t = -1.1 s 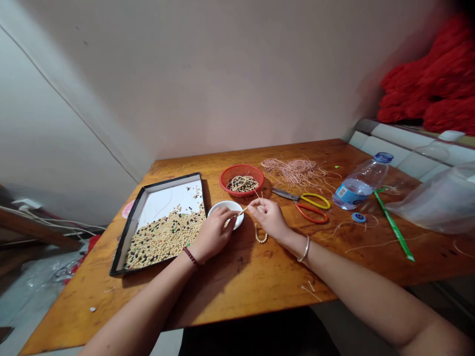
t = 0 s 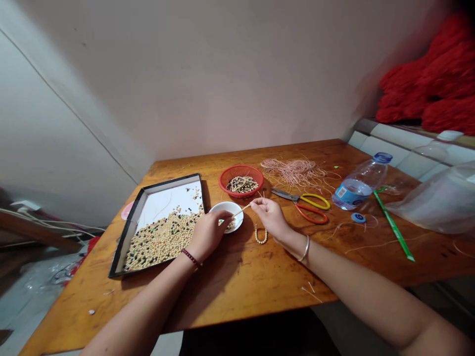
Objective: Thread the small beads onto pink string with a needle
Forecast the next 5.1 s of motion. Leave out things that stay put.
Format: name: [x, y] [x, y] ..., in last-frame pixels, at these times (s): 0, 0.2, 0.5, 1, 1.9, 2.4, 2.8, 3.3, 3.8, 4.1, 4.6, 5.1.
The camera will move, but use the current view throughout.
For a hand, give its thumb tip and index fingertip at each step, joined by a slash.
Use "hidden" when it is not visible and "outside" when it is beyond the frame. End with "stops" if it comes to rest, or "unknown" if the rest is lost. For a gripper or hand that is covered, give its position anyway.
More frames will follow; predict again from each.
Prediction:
pink string with threaded beads: [260, 236] [261, 237] [260, 237] [255, 243] [251, 237] [251, 237] [248, 239] [249, 242] [250, 240] [254, 233] stops
long thin beading needle: [239, 212] [239, 212] [236, 203] [255, 232] [244, 211] [227, 197] [237, 204] [225, 195] [230, 197] [243, 213] stops
left hand: [232, 218]/[233, 218] [233, 217]/[232, 220] [233, 213]/[232, 215] [249, 234]/[254, 232] [242, 222]/[244, 222] [232, 209]/[233, 211] [239, 216]/[240, 218] [230, 208]/[230, 209] [231, 209]/[232, 213] [237, 219]/[238, 220] [235, 219]/[236, 219] [231, 217]/[233, 218]
right hand: [250, 202]/[252, 205] [250, 202]/[252, 205] [253, 200]/[246, 211] [250, 203]/[249, 215] [241, 222]/[241, 219] [242, 223]/[244, 223] [240, 220]/[239, 226] [241, 222]/[242, 228] [244, 213]/[238, 219] [254, 198]/[246, 201] stops

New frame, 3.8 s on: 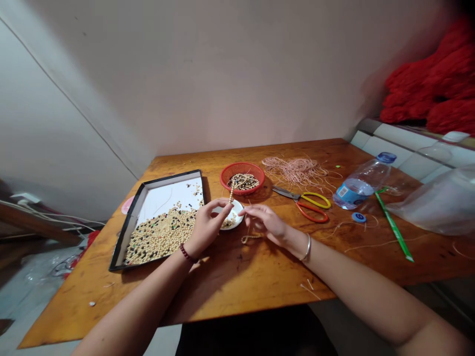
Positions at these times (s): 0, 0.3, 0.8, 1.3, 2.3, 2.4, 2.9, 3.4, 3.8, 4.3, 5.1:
pink string with threaded beads: [250, 236] [254, 230] [256, 229] [256, 229] [257, 227] [257, 226] [257, 226] [260, 221] [261, 220] [252, 227] [244, 210]
long thin beading needle: [232, 194] [244, 210] [244, 210] [242, 210] [238, 205] [237, 206] [233, 202] [226, 199] [226, 199] [221, 203] [228, 205]
left hand: [233, 206]/[233, 209] [238, 216]/[239, 217] [236, 215]/[237, 215] [232, 214]/[233, 214] [231, 205]/[231, 205] [232, 207]/[232, 205] [226, 203]/[225, 205] [220, 200]/[218, 202] [219, 199]/[217, 203] [217, 197]/[211, 200] [221, 196]/[224, 192]
right hand: [245, 210]/[239, 216] [255, 195]/[248, 198] [254, 197]/[246, 201] [254, 197]/[247, 202] [248, 201]/[254, 214] [247, 203]/[250, 215] [251, 200]/[251, 212] [257, 197]/[255, 207] [258, 198]/[256, 208] [245, 211]/[248, 222] [243, 215]/[246, 225]

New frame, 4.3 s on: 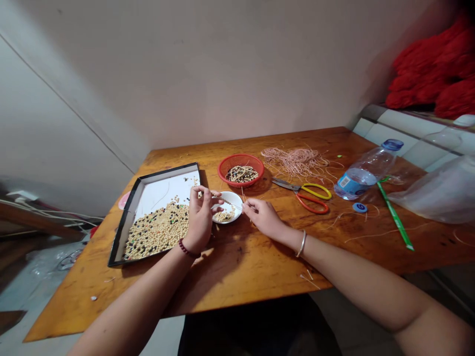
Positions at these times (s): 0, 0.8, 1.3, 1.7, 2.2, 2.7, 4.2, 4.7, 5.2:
pink string with threaded beads: [250, 220] [241, 203] [241, 208] [241, 209] [241, 209] [241, 210] [252, 220] [253, 212] [247, 220]
left hand: [212, 190]/[207, 194] [217, 190]/[220, 185] [216, 190]/[216, 188] [214, 190]/[211, 192] [216, 190]/[216, 186] [220, 192]/[217, 185] [214, 190]/[210, 192] [213, 189]/[209, 192] [219, 191]/[215, 193]
right hand: [242, 204]/[246, 215] [241, 208]/[244, 218] [241, 209]/[245, 218] [241, 209]/[244, 219] [241, 209]/[244, 218] [242, 209]/[245, 218] [246, 201]/[246, 210] [249, 198]/[249, 199] [246, 205]/[246, 202]

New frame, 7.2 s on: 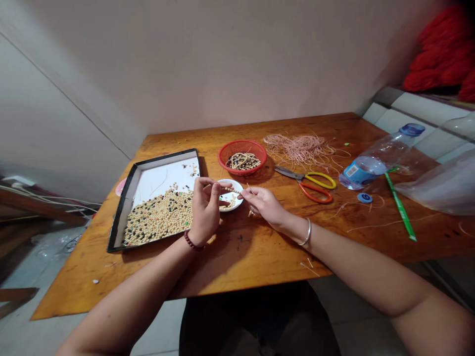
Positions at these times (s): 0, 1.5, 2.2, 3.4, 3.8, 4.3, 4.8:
long thin beading needle: [231, 191] [224, 189] [232, 188] [239, 196] stops
left hand: [221, 183]/[216, 186] [212, 179]/[208, 182] [222, 180]/[218, 185] [236, 199]/[239, 199] [239, 199]/[237, 201] [236, 199]/[240, 198] [242, 201]/[242, 201]
right hand: [240, 191]/[239, 199] [248, 189]/[241, 197] [246, 183]/[243, 195] [244, 192]/[247, 206] stops

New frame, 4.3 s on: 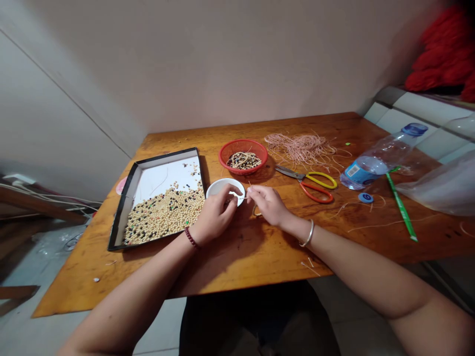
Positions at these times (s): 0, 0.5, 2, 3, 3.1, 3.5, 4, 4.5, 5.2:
pink string with threaded beads: [257, 211] [255, 214] [257, 210] [258, 208] [259, 208] [258, 206] [260, 205] [257, 207] [261, 197]
long thin beading needle: [240, 197] [241, 198] [242, 196] [239, 192] [239, 192] [239, 191] [243, 190] [242, 192] [235, 187]
left hand: [237, 198]/[241, 197] [243, 201]/[242, 200] [239, 200]/[237, 200] [234, 193]/[234, 198] [234, 192]/[235, 197] [235, 193]/[235, 194] [236, 196]/[241, 192] [239, 197]/[239, 194] [231, 190]/[230, 190]
right hand: [248, 189]/[248, 203] [244, 192]/[248, 205] [245, 191]/[250, 199] [251, 182]/[251, 193] [253, 179]/[248, 193] [257, 174]/[249, 189] [255, 176]/[250, 191] [246, 189]/[247, 198] [259, 173]/[248, 185]

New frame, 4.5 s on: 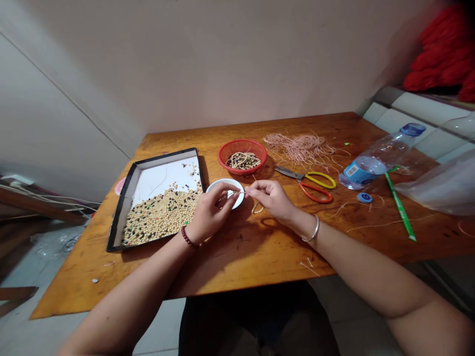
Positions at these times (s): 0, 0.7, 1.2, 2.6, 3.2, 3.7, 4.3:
pink string with threaded beads: [257, 208] [261, 198] [261, 194] [263, 201] [267, 194] stops
long thin beading needle: [241, 193] [234, 187] [231, 187] [236, 189] [234, 190] stops
left hand: [239, 198]/[239, 194] [231, 190]/[229, 191] [227, 186]/[225, 188] [234, 189]/[233, 192] [236, 193]/[236, 187] [239, 194]/[238, 193] [238, 195]/[239, 191]
right hand: [245, 189]/[246, 198] [258, 174]/[247, 185] [278, 164]/[262, 170] [259, 173]/[250, 186] [270, 166]/[261, 181] stops

